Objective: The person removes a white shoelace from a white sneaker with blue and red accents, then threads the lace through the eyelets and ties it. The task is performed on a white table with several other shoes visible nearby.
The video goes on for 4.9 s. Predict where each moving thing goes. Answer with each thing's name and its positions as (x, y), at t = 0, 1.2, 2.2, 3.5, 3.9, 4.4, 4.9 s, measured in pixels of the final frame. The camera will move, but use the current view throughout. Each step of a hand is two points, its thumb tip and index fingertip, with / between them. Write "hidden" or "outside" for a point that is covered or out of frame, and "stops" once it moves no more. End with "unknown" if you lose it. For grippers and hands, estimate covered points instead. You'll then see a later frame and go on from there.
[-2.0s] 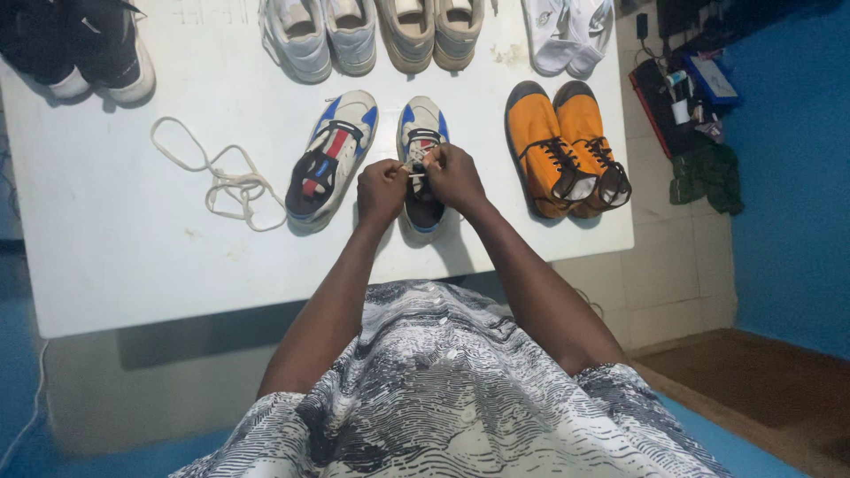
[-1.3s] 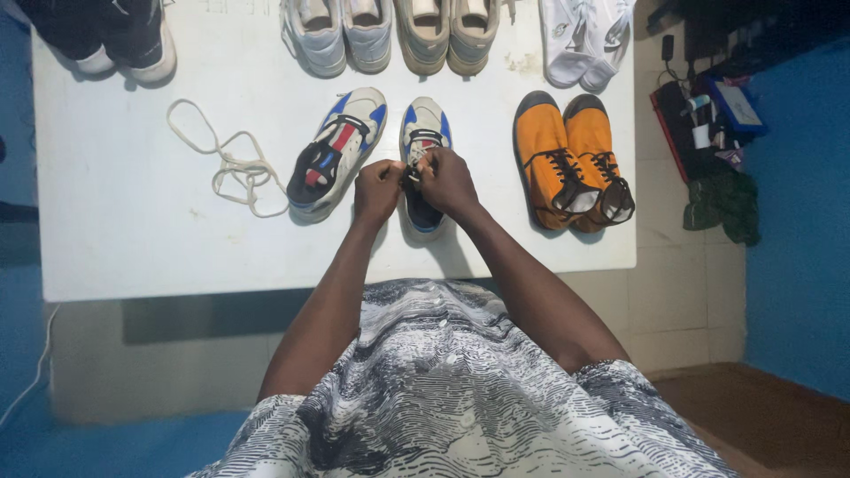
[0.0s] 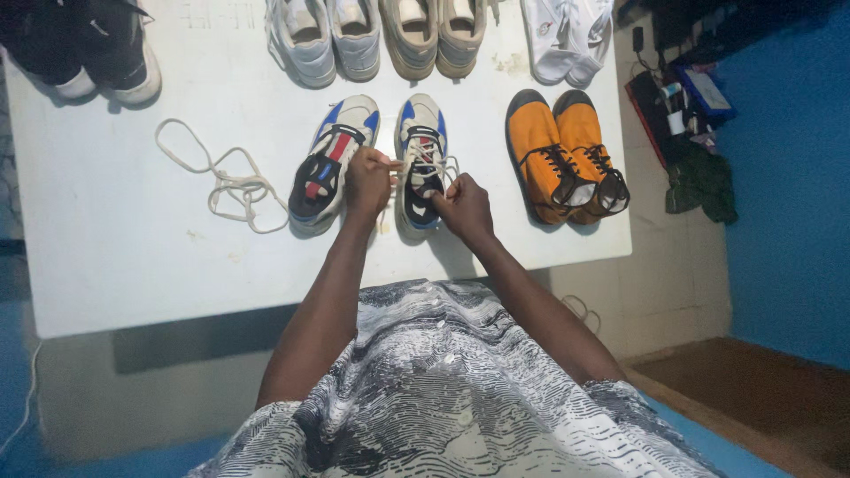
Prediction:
white sneaker with blue and red accents: (421, 163) (441, 160) (437, 154) stops
white shoelace: (425, 165) (417, 156) (437, 143) (444, 147) (440, 142) (423, 149) (426, 151)
left hand: (382, 162)/(384, 159) (367, 74)/(364, 73) (452, 169)/(450, 170) (451, 161)/(450, 157) (449, 158)/(447, 159) (352, 35)/(352, 35) (395, 56)/(396, 57)
right hand: (428, 194)/(451, 197) (458, 166)/(470, 178) (462, 180)/(465, 179) stops

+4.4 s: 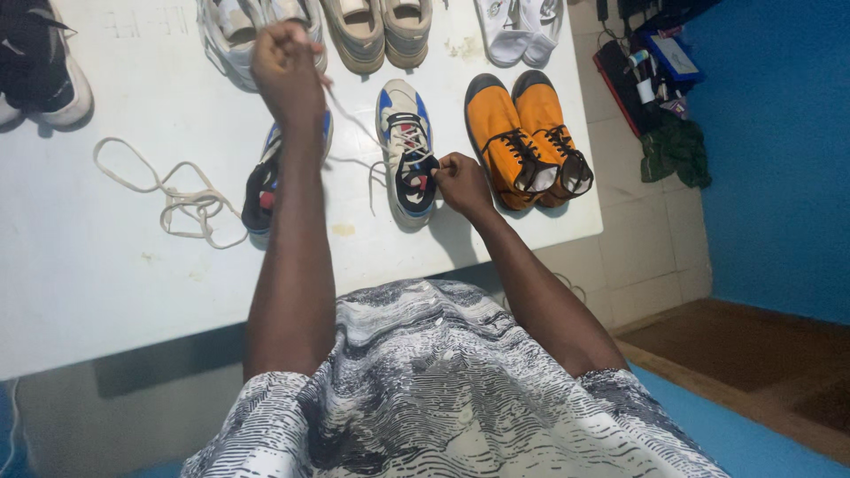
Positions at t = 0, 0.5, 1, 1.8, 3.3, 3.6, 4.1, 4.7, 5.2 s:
white shoelace: (390, 149) (394, 150) (412, 148) (406, 141) (394, 138) (390, 136) (391, 133) (401, 140) (415, 134)
left hand: (303, 37)/(303, 37) (350, 56)/(351, 56) (414, 156)/(414, 153) (422, 157)/(420, 159) (418, 166)/(409, 164) (408, 161)/(409, 163) (406, 150)/(407, 150) (391, 173)/(372, 167) (397, 174)/(379, 166)
right hand: (434, 172)/(437, 171) (432, 172)/(436, 173) (433, 174)/(436, 173) (435, 174)/(437, 176) (425, 176)/(422, 172) (419, 171)/(420, 167) (423, 161)/(420, 154) (446, 161)/(443, 156) (532, 98)/(525, 107)

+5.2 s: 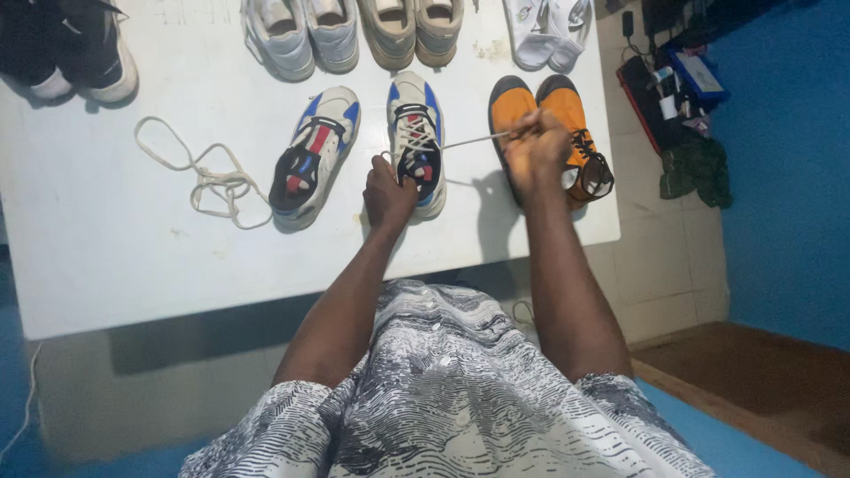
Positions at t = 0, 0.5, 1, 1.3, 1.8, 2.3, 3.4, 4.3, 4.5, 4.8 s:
white sneaker with blue and red accents: (417, 143) (404, 137) (385, 125) (385, 125) (411, 114) (410, 87) (397, 113) stops
white shoelace: (428, 141) (410, 132) (390, 115) (387, 114) (414, 109) (414, 109) (404, 143) (404, 110) (404, 108) (405, 98)
left hand: (408, 179)/(390, 170) (402, 162)/(370, 140) (359, 130)/(355, 130) (348, 112)/(349, 106) (422, 140)/(394, 131) (390, 139)/(383, 99) (376, 152)/(372, 144) (268, 72)/(279, 63) (281, 59)/(286, 46) (383, 9)/outside
right hand: (544, 113)/(537, 121) (459, 110)/(458, 106) (449, 77)/(445, 81) (474, 45)/(471, 44) (429, 142)/(452, 123) (442, 135)/(441, 116) (441, 147)/(451, 165) (505, 92)/(513, 78) (480, 74)/(486, 69) (418, 74)/(412, 72)

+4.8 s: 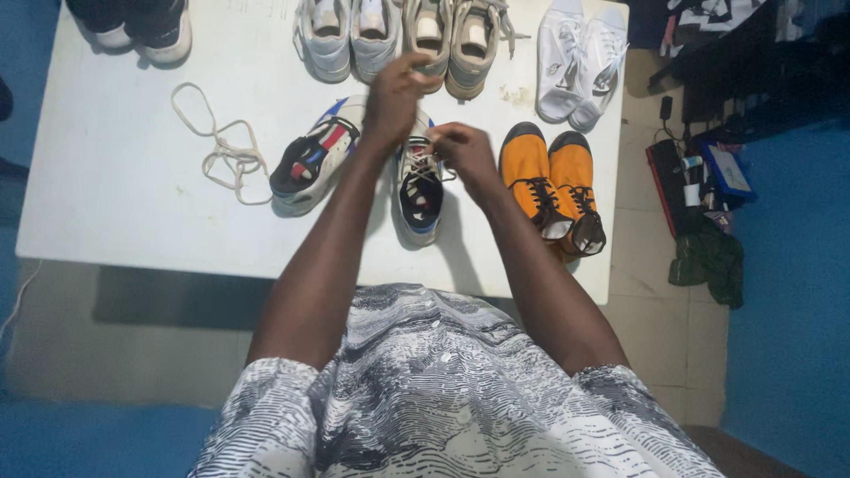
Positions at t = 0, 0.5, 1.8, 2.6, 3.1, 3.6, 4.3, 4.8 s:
white shoelace: (421, 159) (418, 159) (413, 169) (419, 182) (430, 180) (424, 174) (429, 179) (434, 181)
left hand: (415, 81)/(425, 61) (400, 141)/(397, 146) (413, 150)/(407, 160) (354, 173)/(349, 186) (402, 185)/(397, 182) (406, 182)/(405, 179) (418, 181)/(407, 177) (416, 180)/(405, 185)
right hand: (436, 140)/(432, 137) (430, 145)/(435, 135) (412, 176)/(415, 171) (476, 181)/(471, 202) (473, 186)/(477, 186) (448, 181)/(451, 180) (448, 187)/(451, 181) (462, 187)/(467, 187)

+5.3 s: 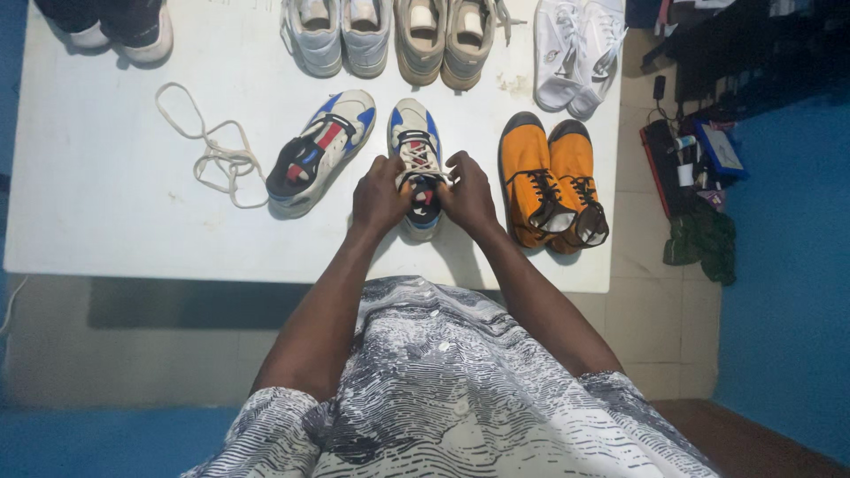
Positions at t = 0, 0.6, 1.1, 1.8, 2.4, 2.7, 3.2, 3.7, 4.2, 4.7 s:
left hand: (411, 187)/(402, 170) (400, 177)/(396, 173) (411, 158)/(407, 163) (423, 158)/(422, 157) (423, 167)/(420, 158) (424, 165)/(416, 156) (427, 163)/(422, 161) (421, 160)/(414, 158) (415, 160)/(413, 163) (423, 161)/(419, 165)
right hand: (438, 184)/(449, 166) (442, 176)/(448, 178) (452, 162)/(451, 167) (436, 157)/(428, 158) (426, 168)/(432, 157) (425, 166)/(425, 159) (433, 159)/(428, 157) (423, 170)/(425, 162) (428, 171)/(431, 169) (425, 176)/(435, 168)

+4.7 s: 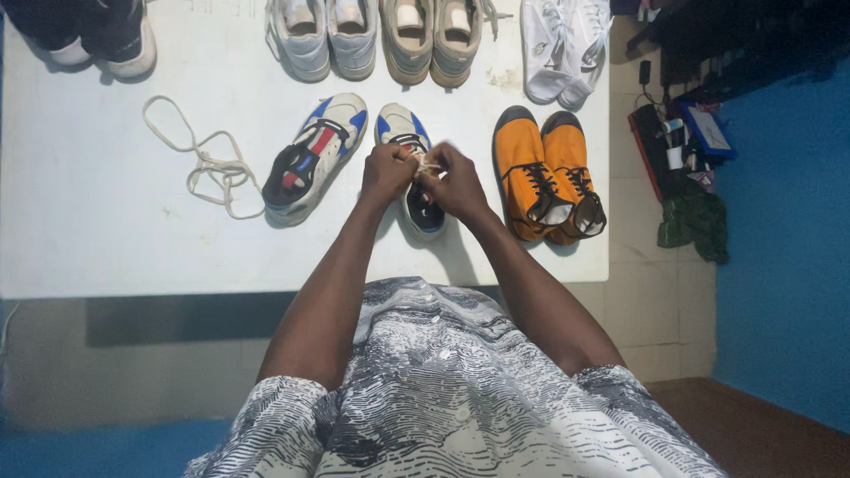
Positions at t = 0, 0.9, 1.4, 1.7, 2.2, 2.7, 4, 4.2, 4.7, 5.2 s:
white sneaker with blue and red accents: (412, 170) (412, 170) (391, 179) (401, 165) (415, 122) (366, 156) (363, 175) stops
white shoelace: (421, 163) (424, 190) (372, 170) stops
white sneaker with blue and red accents: (315, 158) (315, 158) (315, 158) (315, 158) (315, 158) (315, 158) (222, 153) (205, 140) (182, 153) (143, 197)
left hand: (416, 161)/(412, 165) (398, 173)/(398, 179) (406, 222)/(384, 214) (394, 207)/(390, 199) (395, 169)/(391, 164) (359, 195)/(355, 189) (257, 174)/(237, 181) (276, 178)/(259, 192) (270, 202)/(254, 212) (206, 211)/(188, 208)
right hand: (418, 177)/(428, 168) (441, 209)/(449, 208) (424, 216)/(438, 212) (424, 210)/(431, 210) (433, 170)/(429, 154) (396, 194)/(396, 182) (296, 199)/(313, 181) (283, 183)/(311, 173) (286, 193)/(298, 178) (289, 222)/(302, 208)

